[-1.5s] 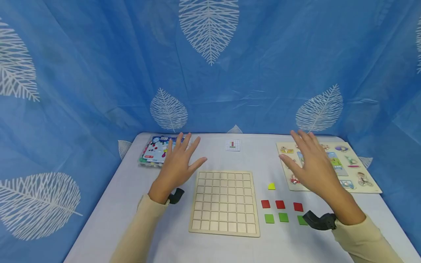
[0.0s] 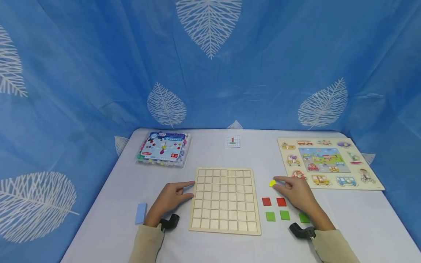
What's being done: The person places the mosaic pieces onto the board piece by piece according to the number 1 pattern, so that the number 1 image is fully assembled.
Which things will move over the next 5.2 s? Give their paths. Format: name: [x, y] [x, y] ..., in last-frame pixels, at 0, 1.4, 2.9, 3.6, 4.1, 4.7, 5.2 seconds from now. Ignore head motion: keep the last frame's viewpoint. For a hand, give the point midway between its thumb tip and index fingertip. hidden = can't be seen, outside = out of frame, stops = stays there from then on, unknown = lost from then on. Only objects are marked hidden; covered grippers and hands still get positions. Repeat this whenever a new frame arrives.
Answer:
yellow triangle tile: [273, 183] [268, 182] [228, 178] [217, 179] stops
right hand: [276, 183] [272, 184] [230, 179] [219, 179] stops

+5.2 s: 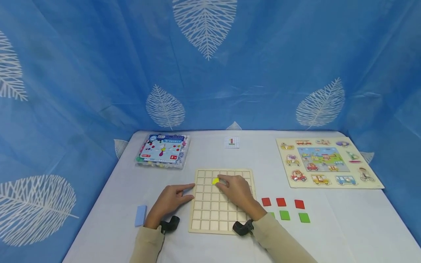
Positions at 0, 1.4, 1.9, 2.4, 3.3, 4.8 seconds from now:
red square tile: [266, 202] [266, 202] [266, 202] [266, 202] [266, 201] [241, 190]
right hand: [218, 181] [266, 196] [269, 202] [269, 204] [269, 202] [243, 191]

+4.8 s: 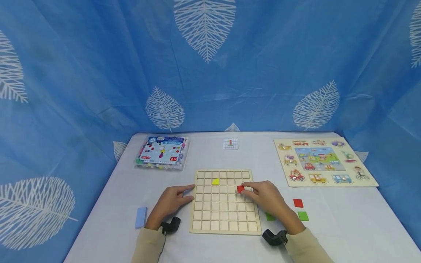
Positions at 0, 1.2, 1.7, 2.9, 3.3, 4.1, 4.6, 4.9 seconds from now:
red square tile: [241, 189] [224, 181] stops
right hand: [243, 190] [225, 183] [224, 182] [225, 182] [226, 181] [259, 185] [286, 199] [290, 202]

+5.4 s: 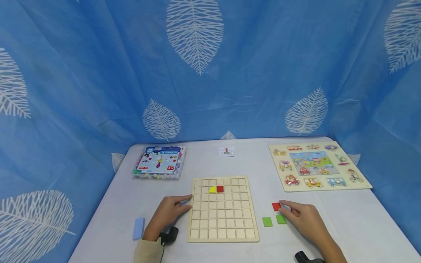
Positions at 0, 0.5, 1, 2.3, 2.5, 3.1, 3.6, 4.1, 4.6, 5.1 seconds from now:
red square tile: [276, 207] [276, 207] [276, 206] [273, 205] [269, 205] [259, 204] [244, 204] [230, 205] [222, 198] [220, 196]
right hand: [282, 208] [281, 208] [281, 209] [277, 206] [273, 206] [263, 207] [247, 207] [233, 207] [224, 201] [222, 198]

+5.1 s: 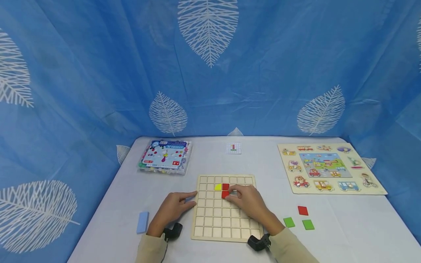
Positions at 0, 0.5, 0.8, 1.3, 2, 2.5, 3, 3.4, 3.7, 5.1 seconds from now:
right hand: [228, 197] [229, 197] [229, 196] [229, 196] [230, 195] [243, 192] [263, 195] [289, 199] [299, 202] [308, 210]

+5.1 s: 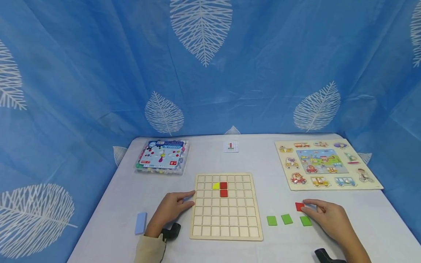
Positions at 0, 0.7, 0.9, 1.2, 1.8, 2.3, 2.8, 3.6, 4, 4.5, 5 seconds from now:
red square tile: [300, 207] [300, 207] [300, 207] [299, 205] [299, 205] [298, 202] [281, 202] [252, 203] [239, 201] [227, 201] [223, 203]
right hand: [305, 207] [304, 209] [304, 208] [303, 207] [303, 207] [302, 204] [283, 204] [254, 206] [240, 203] [228, 204] [225, 204]

